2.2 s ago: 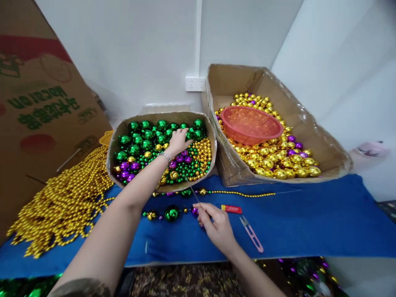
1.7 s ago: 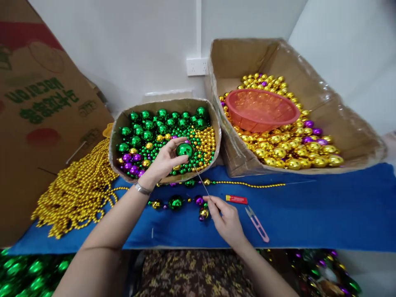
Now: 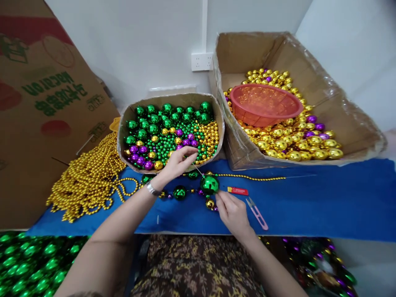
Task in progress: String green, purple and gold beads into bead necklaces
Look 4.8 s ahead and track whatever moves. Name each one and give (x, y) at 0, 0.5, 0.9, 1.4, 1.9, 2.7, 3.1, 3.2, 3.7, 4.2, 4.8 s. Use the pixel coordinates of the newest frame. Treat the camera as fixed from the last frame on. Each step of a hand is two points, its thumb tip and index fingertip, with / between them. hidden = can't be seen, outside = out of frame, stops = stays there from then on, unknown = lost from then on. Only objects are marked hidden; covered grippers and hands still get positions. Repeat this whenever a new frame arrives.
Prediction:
long beading needle: (200, 172) (204, 169) (204, 170) (201, 172) (215, 181) (219, 178) (230, 181) (244, 183) (313, 176) (216, 169) (202, 178)
multicolored bead necklace strand: (179, 193) (179, 193) (179, 193) (179, 193) (179, 193) (185, 201) (176, 194) (174, 193) (156, 192) (159, 201) (159, 201)
large green bead: (210, 185) (213, 183) (213, 183) (210, 185) (218, 189) (218, 195) (217, 202) (215, 199) (203, 195) (191, 190) (191, 190)
small gold bead: hidden hidden (195, 156) (193, 163) hidden hidden (222, 198) (221, 195) (200, 189) (199, 196) (199, 196)
left hand: (197, 157)/(200, 151) (202, 155)/(206, 154) (194, 156)/(197, 153) (193, 162)/(191, 159) (215, 181)/(214, 180) (216, 178)/(220, 168) (224, 202)/(224, 196) (219, 201)/(220, 193) (196, 196)/(199, 188) (183, 151)/(182, 146) (175, 159)/(179, 152)
right hand: (217, 195)/(213, 197) (220, 194)/(217, 198) (220, 195)/(217, 198) (217, 196)/(214, 198) (223, 193)/(220, 196) (224, 182)/(218, 181) (244, 181)/(237, 180) (262, 177)/(255, 177) (305, 174)/(294, 175) (222, 186)/(215, 181) (214, 192)/(208, 185)

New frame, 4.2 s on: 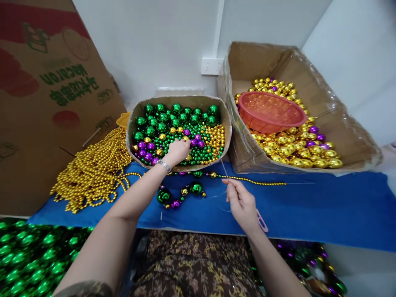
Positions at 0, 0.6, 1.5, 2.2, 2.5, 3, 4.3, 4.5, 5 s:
long beading needle: (225, 169) (210, 177) (210, 179) (210, 180) (219, 167) (218, 169) (210, 170) stops
medium purple bead: hidden (188, 160) (190, 163) (200, 170) (224, 174) (224, 178) (218, 180) stops
small green bead: hidden hidden hidden hidden hidden hidden (199, 155) (202, 159) (212, 170)
left hand: (191, 150)/(189, 145) (186, 156)/(190, 150) (191, 161)/(193, 157) (203, 173)/(203, 165) (201, 154)/(204, 152) (199, 155)/(201, 155) (198, 153)/(199, 155) (202, 158)/(202, 158) (190, 159)/(190, 156)
right hand: (230, 185)/(223, 180) (222, 191)/(216, 184) (221, 190)/(216, 184) (221, 190)/(216, 185) (230, 186)/(225, 183) (231, 187)/(226, 184) (226, 190)/(220, 185) stops

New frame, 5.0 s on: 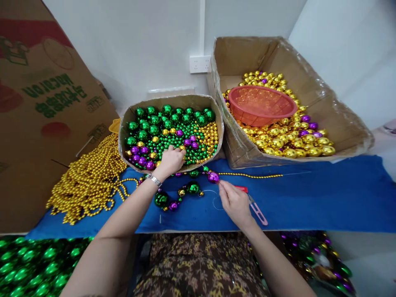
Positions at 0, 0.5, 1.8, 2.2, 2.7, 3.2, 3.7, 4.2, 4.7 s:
long beading needle: (205, 169) (204, 172) (205, 177) (213, 173) (226, 170) (222, 170) (223, 171) stops
medium purple bead: (213, 177) (211, 180) (210, 181) (218, 185) (229, 183) (227, 182) stops
small green bead: (206, 169) (204, 172) (203, 174) (215, 176) (227, 174) (224, 174) stops
medium gold bead: (182, 149) (187, 159) (196, 169) (210, 169) (224, 165) (220, 166) (220, 166) (219, 166) (217, 168)
left hand: (185, 160)/(184, 157) (184, 155)/(189, 150) (197, 168)/(198, 163) (201, 146)/(207, 152) (205, 149)/(207, 149) (189, 137)/(190, 138) (194, 145)/(193, 142) (194, 158)/(197, 158) (171, 138)/(172, 140)
right hand: (221, 186)/(216, 182) (220, 188)/(215, 183) (217, 187)/(214, 183) (222, 188)/(220, 178) (233, 186)/(230, 177) stops

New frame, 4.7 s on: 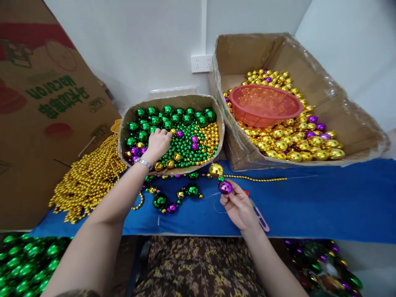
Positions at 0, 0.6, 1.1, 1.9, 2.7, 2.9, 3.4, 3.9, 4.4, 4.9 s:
long beading needle: (220, 176) (216, 178) (213, 178) (204, 179) (214, 185) (217, 173) (215, 169) (248, 168) (286, 168) (303, 177)
multicolored bead necklace strand: (160, 201) (160, 201) (160, 201) (160, 201) (160, 201) (160, 201) (164, 215) (142, 215) (142, 220) (148, 202)
medium purple bead: (225, 188) (224, 189) (220, 189) (214, 189) (214, 196) (212, 190) (208, 196) (210, 197) (212, 199) (203, 193)
small green bead: (221, 179) (218, 180) (214, 180) (207, 182) hidden hidden hidden hidden (215, 198) (213, 194)
medium gold bead: (216, 171) (213, 172) (209, 173) (200, 175) (212, 189) (216, 185) (214, 193) (215, 198) (224, 197) (222, 194)
small purple bead: hidden hidden hidden (187, 163) (209, 186) (211, 187) (216, 191) (222, 196) (234, 196) (232, 194)
left hand: (170, 139)/(172, 141) (181, 159)/(183, 157) (186, 155)/(187, 155) (187, 162)/(190, 159) (208, 179)/(208, 180) (217, 169)/(217, 169) (216, 167)/(217, 165) (222, 203)/(222, 198) (210, 204)/(213, 185) (187, 195)/(193, 184)
right hand: (230, 191)/(228, 181) (226, 193)/(225, 183) (224, 192)/(222, 182) (220, 192)/(217, 184) (222, 195)/(217, 185) (222, 186)/(215, 176) (215, 185)/(211, 186) (233, 183)/(231, 184) (260, 181)/(259, 183) (286, 187)/(282, 190)

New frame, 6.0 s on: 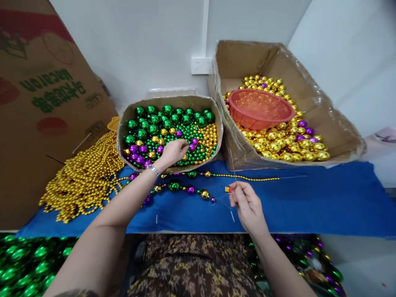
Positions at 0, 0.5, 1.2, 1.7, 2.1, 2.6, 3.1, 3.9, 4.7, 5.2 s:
long beading needle: (234, 170) (225, 164) (209, 177) (206, 178) (211, 184) (212, 169) (215, 167) (209, 170) (215, 163) (208, 167)
large green bead: hidden (208, 117) (197, 157) (192, 159) (204, 176) (219, 181) (223, 180) (219, 181) (223, 179) (218, 181)
small gold bead: hidden hidden hidden hidden hidden hidden hidden (206, 160) (216, 166) (210, 170)
medium purple bead: hidden hidden hidden hidden hidden hidden hidden (195, 147) (194, 145) (198, 157)
left hand: (187, 146)/(188, 145) (208, 124)/(206, 115) (194, 152)/(196, 145) (193, 159)/(189, 150) (206, 180)/(197, 161) (196, 154)/(197, 152) (209, 153)/(212, 154) (206, 160)/(207, 157) (198, 148)/(197, 142) (197, 152)/(198, 149)
right hand: (237, 187)/(231, 187) (230, 184)/(224, 183) (222, 193)/(216, 190) (222, 197)/(215, 192) (219, 196)/(213, 193) (227, 193)/(223, 193) (230, 192)/(227, 192) (228, 192)/(223, 190) (231, 191)/(226, 190) (227, 192)/(223, 192)

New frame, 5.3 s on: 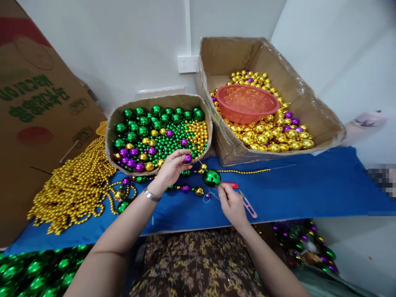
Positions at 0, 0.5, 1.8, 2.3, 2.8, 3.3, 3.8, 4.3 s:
long beading needle: (201, 164) (211, 180) (199, 175) (198, 176) (199, 176) (201, 181) (198, 171) (197, 172)
large green bead: (212, 178) (210, 185) (210, 197) stops
medium purple bead: (187, 159) (192, 169) (181, 160) (181, 162) (183, 163) (190, 171) (206, 179) (205, 179)
left hand: (189, 155)/(191, 152) (202, 168)/(201, 170) (179, 154)/(183, 153) (180, 155)/(184, 154) (183, 159)/(186, 155) (192, 168)/(191, 163) (170, 149)/(173, 148) (171, 152)/(173, 150)
right hand: (220, 188)/(216, 188) (221, 187)/(217, 184) (209, 186)/(206, 183) stops

